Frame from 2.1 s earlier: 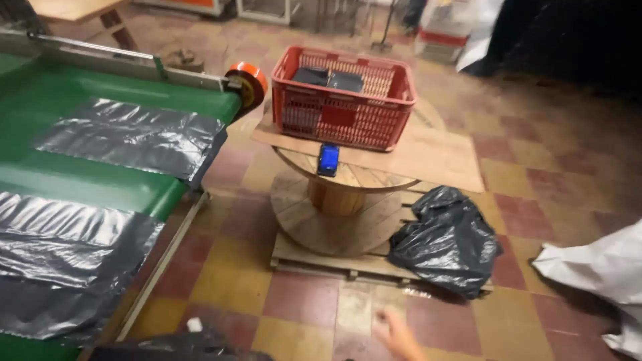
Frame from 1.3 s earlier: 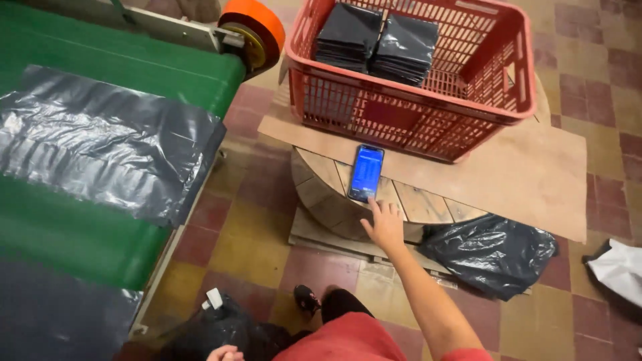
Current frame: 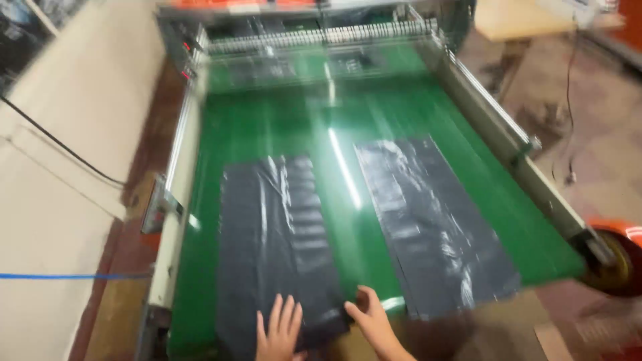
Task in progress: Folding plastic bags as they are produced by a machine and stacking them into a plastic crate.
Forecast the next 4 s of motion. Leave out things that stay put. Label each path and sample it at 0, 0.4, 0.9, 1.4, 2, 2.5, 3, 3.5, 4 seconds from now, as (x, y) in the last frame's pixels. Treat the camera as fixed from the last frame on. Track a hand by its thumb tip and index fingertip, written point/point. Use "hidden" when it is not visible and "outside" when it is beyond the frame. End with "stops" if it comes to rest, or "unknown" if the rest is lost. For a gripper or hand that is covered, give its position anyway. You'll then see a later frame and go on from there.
black plastic bag: (276, 251) (273, 239) (276, 231) (279, 215) (279, 214) (268, 219) (270, 219) (272, 221) (278, 250)
left hand: (300, 331)/(300, 304) (280, 315)/(280, 306) (227, 298)/(234, 281) (232, 178)/(226, 181) (254, 173)/(252, 176) (209, 190)/(221, 199) (249, 204)/(235, 186) (241, 240)/(232, 211) (267, 251)/(261, 248)
right hand: (347, 304)/(358, 288) (316, 310)/(321, 295) (331, 277)/(321, 269) (303, 165)/(305, 164) (292, 169)/(298, 160) (299, 201)/(290, 202) (271, 211)/(273, 198) (297, 209)/(304, 182) (281, 268)/(283, 273)

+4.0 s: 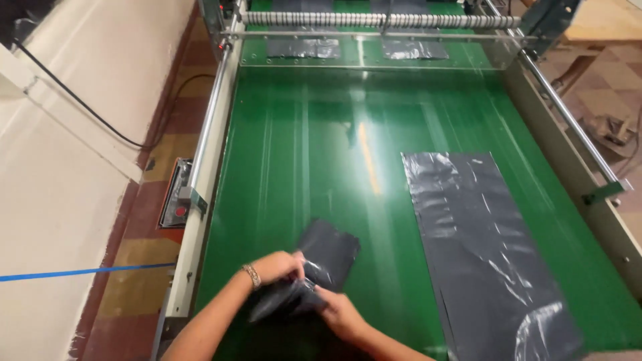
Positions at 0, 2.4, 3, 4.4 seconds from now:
black plastic bag: (311, 269) (340, 248) stops
black plastic bag: (480, 256) (504, 253) (470, 230) (492, 268)
left hand: (303, 276)/(295, 269) (465, 301)/(449, 284) (428, 214)/(422, 211) (429, 261)/(407, 246)
right hand: (316, 297)/(318, 303) (599, 311)/(583, 300) (500, 210)/(509, 209) (560, 279)/(542, 264)

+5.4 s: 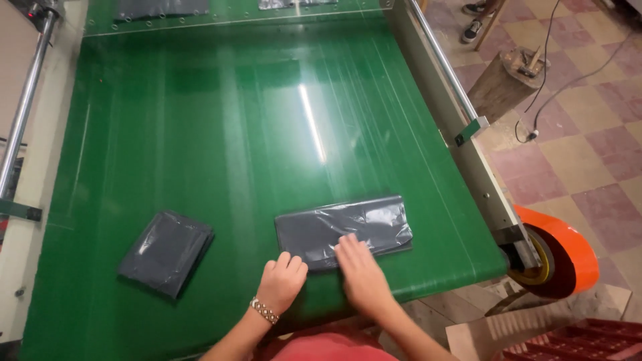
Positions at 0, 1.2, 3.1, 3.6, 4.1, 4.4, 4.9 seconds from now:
black plastic bag: (167, 253) (167, 253) outside outside outside hidden hidden
black plastic bag: (343, 231) (356, 244) outside outside outside hidden hidden
left hand: (295, 266)/(296, 278) (329, 249)/(322, 240) unknown
right hand: (354, 275)/(338, 248) (370, 249)/(379, 232) outside outside outside outside (202, 279)/(216, 278)

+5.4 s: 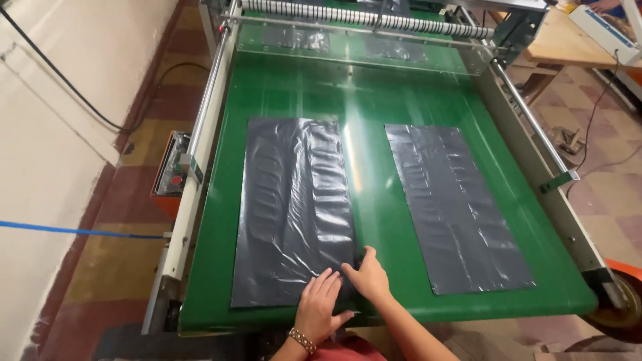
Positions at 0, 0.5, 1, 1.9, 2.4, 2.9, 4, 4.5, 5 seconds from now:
black plastic bag: (296, 211) (296, 209) (295, 209) (295, 203) (299, 198) (305, 220) (305, 180) (300, 182) (303, 190)
left hand: (352, 312)/(341, 278) (346, 302)/(339, 284) (334, 285)/(334, 276) (342, 287)/(347, 291) unknown
right hand: (343, 265)/(365, 251) (357, 259)/(359, 260) (347, 258)/(353, 259) (352, 282)/(359, 275) (352, 279)/(358, 245) (385, 272)/(362, 278) (326, 152)/(336, 136) (344, 181)/(342, 174) (335, 208)/(338, 199)

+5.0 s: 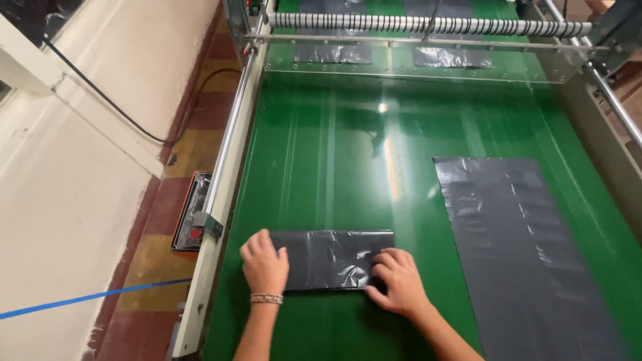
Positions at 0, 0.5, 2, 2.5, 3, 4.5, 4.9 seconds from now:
black plastic bag: (326, 260) (323, 266) (346, 296) stops
black plastic bag: (520, 261) (520, 261) (520, 261) (508, 270) (509, 282) (477, 266) (478, 266)
left hand: (288, 248)/(271, 231) (301, 270)/(281, 236) outside/(472, 344) outside (513, 332)/(507, 328) (437, 224)/(470, 238) (489, 295)/(475, 275)
right hand: (364, 286)/(368, 273) (351, 260)/(371, 227) outside outside/(637, 331) outside/(633, 335) (577, 287)/(573, 280) (572, 292)/(567, 284)

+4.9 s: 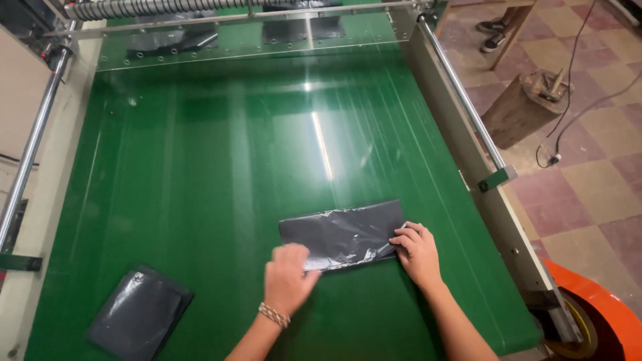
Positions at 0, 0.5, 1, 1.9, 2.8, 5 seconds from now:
black plastic bag: (140, 314) (140, 314) (140, 314) (133, 322) (142, 316) outside
black plastic bag: (341, 237) (358, 258) (369, 254) (194, 294) (160, 299) outside
left hand: (316, 269)/(302, 253) (348, 279)/(347, 285) (354, 234)/(341, 231) (101, 304)/(94, 299) (102, 309)/(101, 301) unknown
right hand: (400, 246)/(392, 240) (347, 302)/(334, 288) (383, 267)/(375, 262) (190, 311)/(195, 303) (155, 317)/(176, 289) outside

